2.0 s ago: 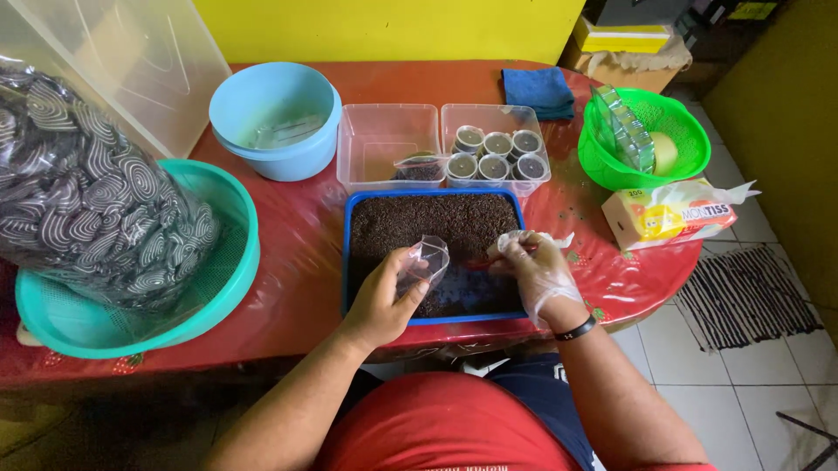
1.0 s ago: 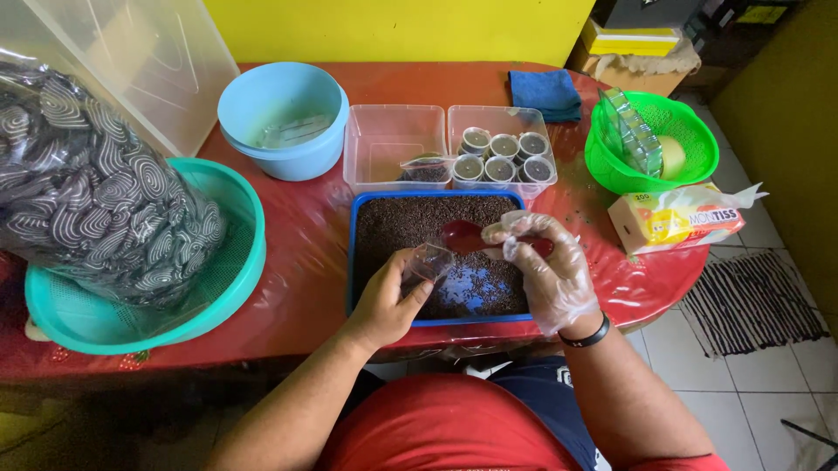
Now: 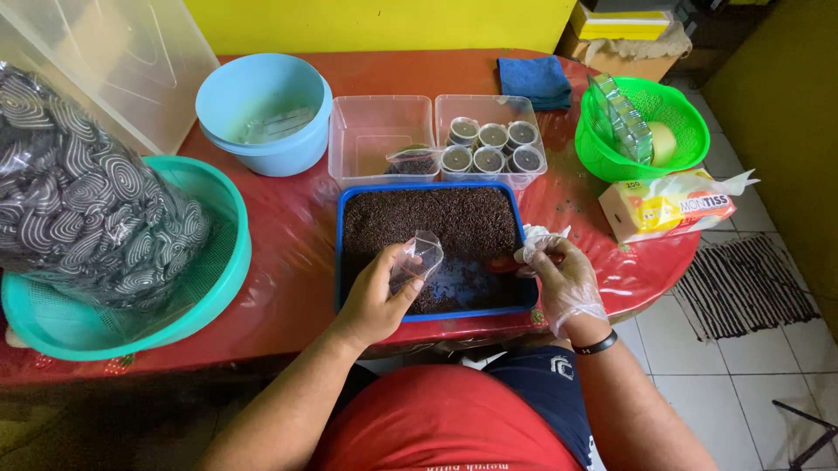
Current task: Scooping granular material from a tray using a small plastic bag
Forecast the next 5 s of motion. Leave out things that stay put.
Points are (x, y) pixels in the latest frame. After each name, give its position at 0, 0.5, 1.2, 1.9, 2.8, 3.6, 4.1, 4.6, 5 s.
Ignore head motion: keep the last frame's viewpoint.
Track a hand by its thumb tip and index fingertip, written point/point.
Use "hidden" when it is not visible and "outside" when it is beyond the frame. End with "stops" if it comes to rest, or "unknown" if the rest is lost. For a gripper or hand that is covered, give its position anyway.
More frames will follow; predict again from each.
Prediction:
red plastic spoon: (511, 264) (480, 232) (501, 258) (478, 254) (458, 241) (481, 249) (482, 231) (472, 252) (473, 253)
right hand: (524, 252)/(528, 248) (507, 231)/(507, 216) (519, 240)/(521, 232) (474, 243)/(474, 235) (468, 261)/(464, 260) (480, 241)/(482, 240) (492, 234)/(492, 229) (488, 237)/(479, 243) (475, 241)/(475, 242)

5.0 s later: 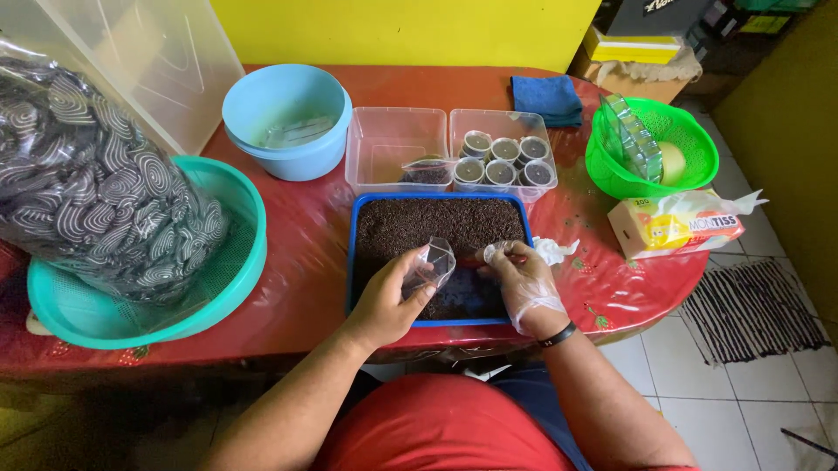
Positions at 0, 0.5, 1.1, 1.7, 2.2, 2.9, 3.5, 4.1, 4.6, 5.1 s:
red plastic spoon: (482, 263) (487, 258) (494, 238) (476, 263) (483, 253) (480, 256) (474, 260) (475, 241) (474, 266) (475, 257)
right hand: (484, 251)/(484, 252) (497, 252)/(497, 252) (504, 238)/(494, 242) (476, 255)/(476, 255) (492, 248)/(489, 240) (494, 245)/(492, 250) (475, 254)/(472, 252) (484, 261)/(486, 253) (488, 254)/(481, 255) (487, 249)/(482, 249)

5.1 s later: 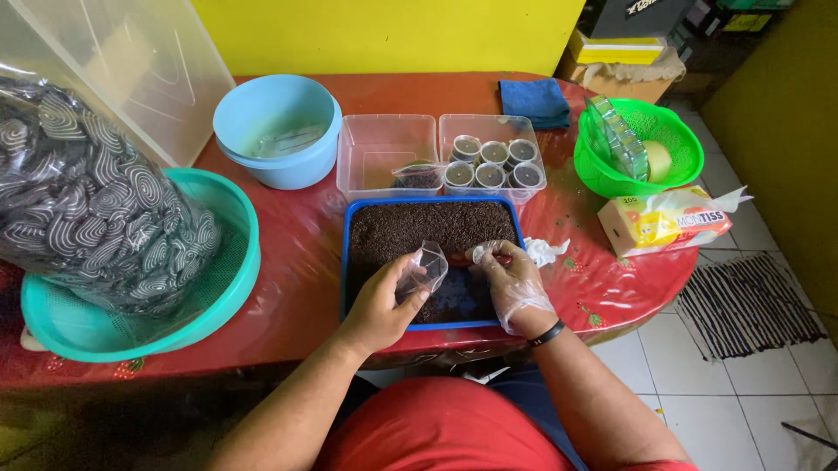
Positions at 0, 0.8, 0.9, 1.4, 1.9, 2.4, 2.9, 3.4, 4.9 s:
red plastic spoon: (467, 259) (482, 244) (481, 239) (476, 256) (478, 263) (483, 261) (488, 240) (484, 255) (471, 256)
right hand: (479, 251)/(474, 251) (496, 247)/(494, 248) (501, 246)/(499, 248) (494, 241)/(480, 247) (494, 249)/(489, 252) (497, 251)/(498, 250) (517, 238)/(506, 241) (502, 238)/(495, 241) (482, 251)/(476, 247)

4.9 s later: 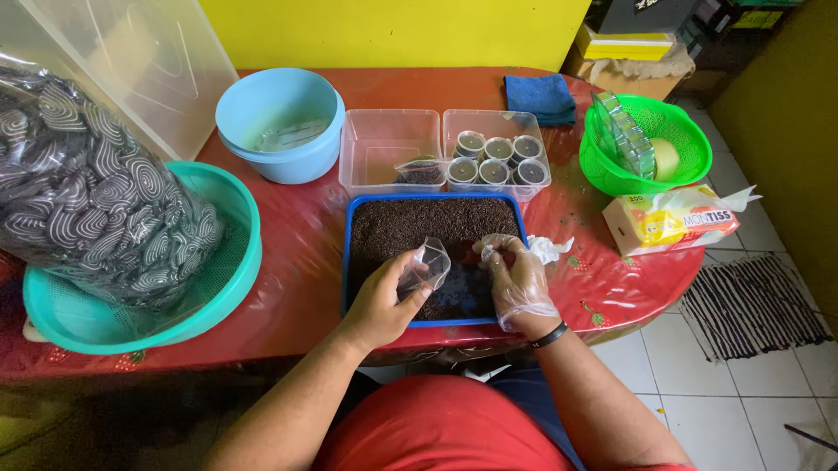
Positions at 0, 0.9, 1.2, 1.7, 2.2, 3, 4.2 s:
red plastic spoon: (474, 253) (487, 233) (484, 263) (465, 250) (480, 239) (470, 268) (469, 239)
right hand: (485, 248)/(479, 243) (518, 223)/(507, 228) (488, 240)/(490, 242) (457, 244)/(463, 238) (503, 228)/(495, 230) (483, 245)/(477, 246) (478, 248)/(475, 240)

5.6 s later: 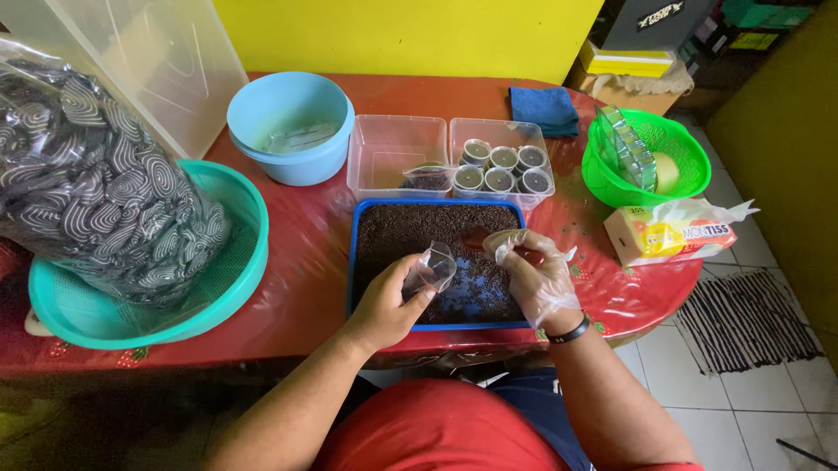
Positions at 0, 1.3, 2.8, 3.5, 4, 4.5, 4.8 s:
small clear plastic bag: (429, 272) (428, 265) (441, 269) (446, 274) (436, 267) (414, 264) (415, 274)
red plastic spoon: (488, 243) (480, 276) (479, 278) (474, 286) (472, 278) stops
left hand: (435, 288)/(431, 259) (435, 262)/(428, 260) (456, 298)/(451, 252) (457, 302)/(449, 264) (455, 287)/(441, 259) (437, 281)/(423, 256) (423, 273)/(418, 257)
right hand: (489, 248)/(488, 241) (478, 290)/(473, 285) (478, 292)/(471, 281) (476, 293)/(467, 283) (474, 293)/(466, 282) (478, 289)/(469, 281) (477, 287)/(470, 282)

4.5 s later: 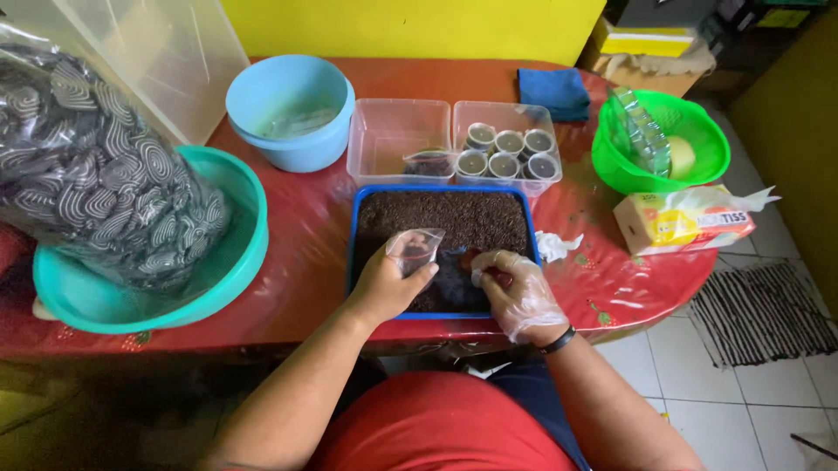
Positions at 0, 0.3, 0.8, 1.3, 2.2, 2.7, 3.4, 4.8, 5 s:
small clear plastic bag: (415, 251) (415, 261) (415, 258) (417, 256) (415, 258) (417, 259) (416, 257) (433, 254) (432, 256)
red plastic spoon: (479, 266) (477, 266) (475, 266) (479, 267) (455, 283) (488, 237) (449, 240) (500, 225) (471, 235)
left hand: (438, 269)/(425, 244) (424, 260)/(418, 244) (424, 269)/(419, 241) (421, 259)/(416, 236) (424, 270)/(412, 237) (426, 275)/(417, 234) (431, 275)/(429, 235) (450, 272)/(430, 229) (453, 275)/(432, 230)
right hand: (480, 277)/(471, 269) (479, 275)/(473, 270) (477, 269)/(470, 261) (489, 267)/(481, 262) (464, 269)/(459, 266) (500, 234)/(495, 232) (474, 236)/(471, 219) (533, 220)/(526, 218) (500, 237)/(492, 243)

